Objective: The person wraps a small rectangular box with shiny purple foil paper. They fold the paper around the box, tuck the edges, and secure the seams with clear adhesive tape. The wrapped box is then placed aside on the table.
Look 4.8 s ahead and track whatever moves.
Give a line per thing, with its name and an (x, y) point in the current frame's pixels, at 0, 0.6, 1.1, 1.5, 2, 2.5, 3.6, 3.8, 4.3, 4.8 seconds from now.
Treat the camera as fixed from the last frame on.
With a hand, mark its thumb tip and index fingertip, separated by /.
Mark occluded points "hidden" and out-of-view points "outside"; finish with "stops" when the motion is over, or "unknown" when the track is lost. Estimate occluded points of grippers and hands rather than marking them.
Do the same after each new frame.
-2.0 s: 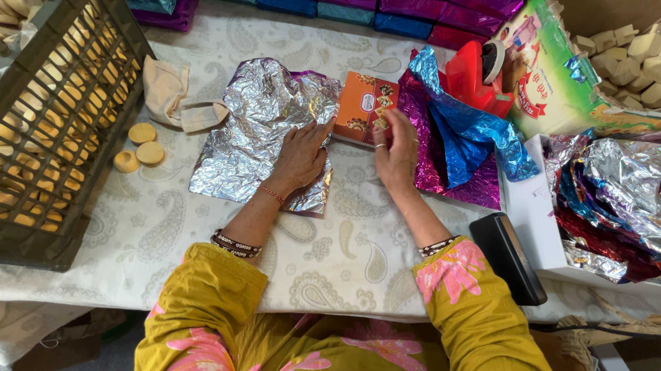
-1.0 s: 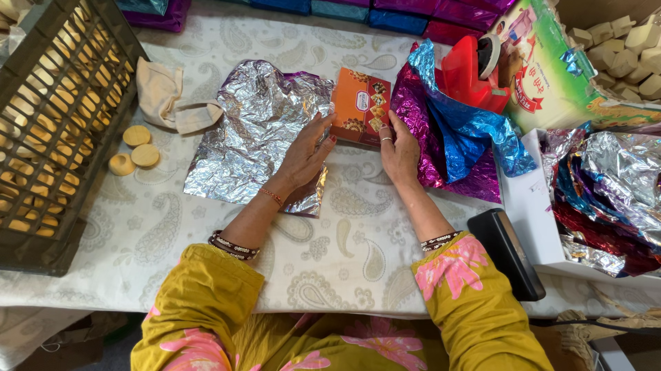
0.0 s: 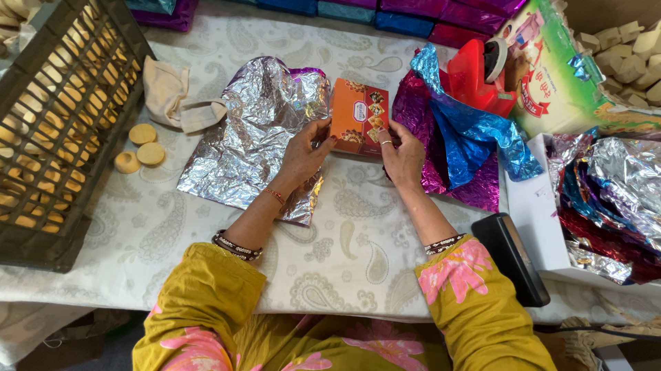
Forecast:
small orange sweet box with white underside: (360, 117) (358, 126) (359, 123) (359, 122) (359, 122) (363, 126) (372, 132) (385, 122) (400, 115) (401, 115)
purple foil wrapping sheet with silver back: (258, 139) (258, 139) (258, 139) (258, 139) (258, 139) (258, 139) (258, 139) (256, 147) (319, 188) (332, 169)
left hand: (335, 139)/(330, 121) (337, 141)/(328, 116) (334, 142)/(329, 119) (332, 145)/(320, 112) (333, 135)/(334, 121) (335, 139)/(333, 118) (340, 139)/(337, 119) (313, 131)/(308, 112) (335, 166)/(346, 152) (330, 159)/(318, 134)
right hand: (380, 130)/(387, 120) (384, 129)/(388, 124) (385, 128)/(385, 118) (387, 131)/(388, 110) (390, 134)/(389, 109) (387, 132)/(382, 114) (376, 142)/(382, 121) (388, 134)/(394, 115) (400, 127)/(415, 109) (399, 126)/(419, 109)

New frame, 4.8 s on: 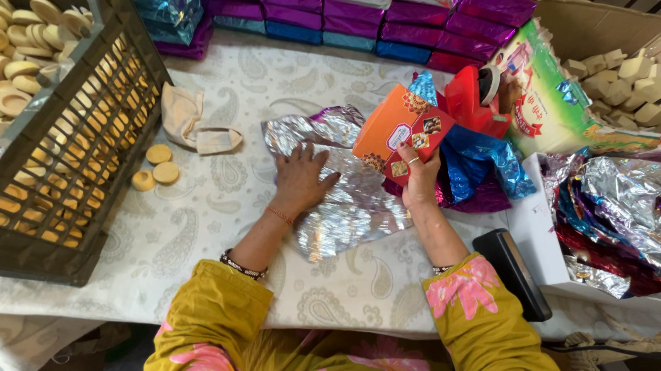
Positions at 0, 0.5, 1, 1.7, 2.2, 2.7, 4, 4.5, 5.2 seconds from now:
small orange sweet box with white underside: (403, 134) (355, 150) (351, 163) (349, 167) (347, 169) (344, 170) (352, 167) (354, 158) (349, 161)
purple foil wrapping sheet with silver back: (339, 185) (343, 192) (345, 197) (343, 198) (342, 198) (345, 200) (335, 160) (343, 153) (340, 159)
left hand: (336, 177)/(325, 153) (318, 142)/(323, 151) (330, 149)/(326, 152) (328, 162)/(321, 165) (315, 151)/(306, 145) (308, 142)/(285, 111) (368, 232)/(362, 229) (350, 179)/(347, 177) (338, 178)/(339, 176)
right hand: (402, 145)/(420, 128) (369, 169)/(381, 147) (370, 186)/(353, 161) (358, 204)/(348, 165) (352, 207)/(344, 169) (352, 205)/(343, 169) (391, 154)/(373, 153) (437, 138)/(407, 136) (386, 170)/(371, 164)

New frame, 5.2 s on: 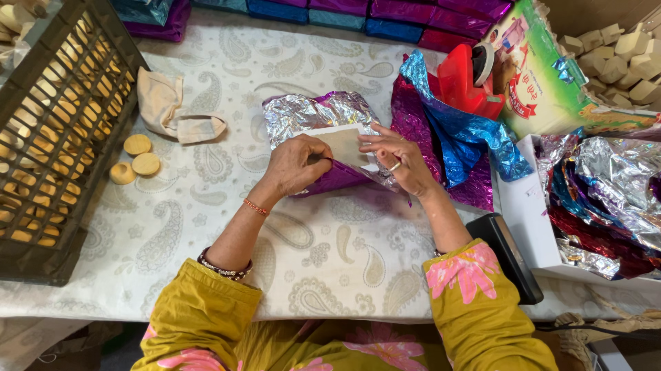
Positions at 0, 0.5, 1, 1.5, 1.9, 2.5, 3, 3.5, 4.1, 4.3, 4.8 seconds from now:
left hand: (327, 165)/(328, 163) (327, 166)/(327, 164) (319, 196)/(324, 167) (323, 171)/(313, 166) (322, 169)/(318, 165) (240, 360)/(238, 362) (247, 312)/(244, 317) (248, 314)/(246, 317) outside (326, 256)/(330, 238) (325, 168)/(325, 157)
right hand: (376, 156)/(361, 150) (365, 175)/(357, 164) (366, 167)/(361, 158) (369, 163)/(362, 143) (352, 181)/(348, 158) stops

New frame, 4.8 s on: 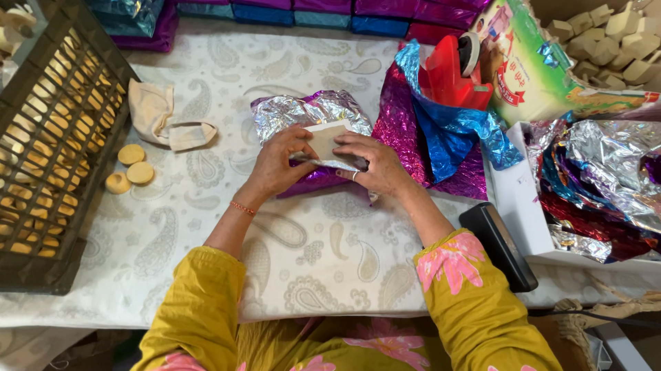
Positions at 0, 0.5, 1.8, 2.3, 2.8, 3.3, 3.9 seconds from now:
crinkled magenta foil sheet: (409, 136) (409, 136) (431, 110) (411, 139) stops
left hand: (315, 168)/(314, 156) (315, 163)/(310, 156) (315, 160)/(309, 157) (315, 160)/(309, 154) (309, 161)/(303, 159) (304, 164)/(305, 148) (304, 161)/(303, 144)
right hand: (343, 175)/(336, 153) (375, 183)/(354, 137) (409, 130)/(416, 131) (350, 155)/(353, 134) (345, 158)/(351, 141) (350, 154)/(355, 148) (326, 174)/(319, 164)

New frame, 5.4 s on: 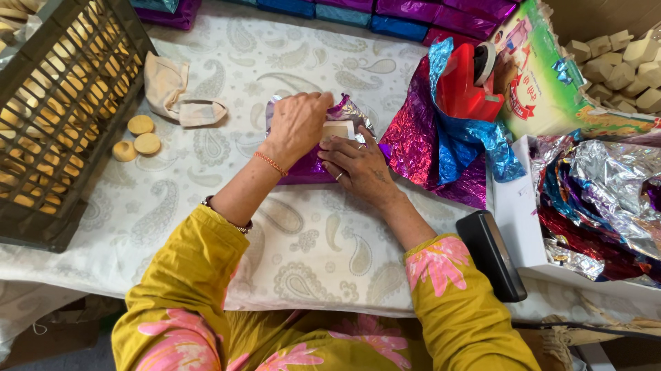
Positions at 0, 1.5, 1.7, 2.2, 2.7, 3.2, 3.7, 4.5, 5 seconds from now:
left hand: (320, 110)/(325, 105) (320, 108)/(307, 74) (322, 110)/(326, 107) (312, 149)/(320, 137) (312, 152)/(318, 136) (313, 153)/(320, 139) (314, 154)/(319, 138) (299, 150)/(298, 139) (302, 144)/(303, 134)
right hand: (325, 166)/(321, 156) (327, 166)/(322, 156) (328, 165)/(323, 156) (326, 166)/(323, 153) (343, 146)/(339, 134) (345, 135)/(339, 119) (396, 137)/(392, 133) (329, 158)/(327, 140) (329, 159)/(327, 141)

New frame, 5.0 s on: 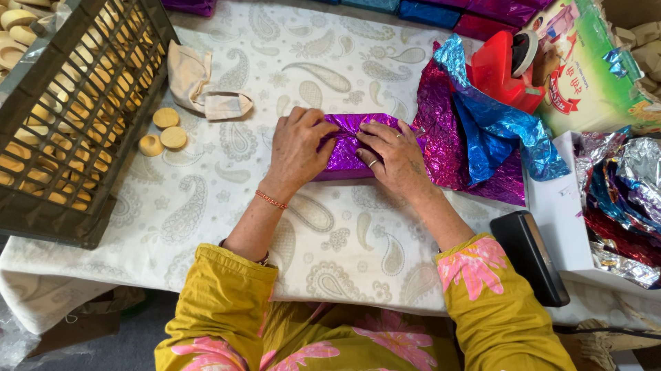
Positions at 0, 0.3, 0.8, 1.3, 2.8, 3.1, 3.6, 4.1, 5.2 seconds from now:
purple foil wrapping sheet with silver back: (346, 146) (351, 147) (353, 145) (354, 145) (351, 147) (359, 144) (355, 147) (363, 144) (361, 145)
left hand: (334, 140)/(335, 129) (347, 153)/(345, 134) (348, 154)/(344, 137) (345, 156)/(344, 137) (342, 150)/(342, 139) (348, 151)/(345, 142) (349, 153)/(349, 135) (349, 152)/(347, 141) (345, 150)/(343, 142)
right hand: (359, 154)/(358, 136) (359, 156)/(358, 137) (360, 154)/(359, 139) (371, 149)/(372, 126) (358, 179)/(364, 137) (373, 171)/(370, 135) (364, 161)/(364, 138) (382, 167)/(389, 129) (540, 83)/(541, 81)

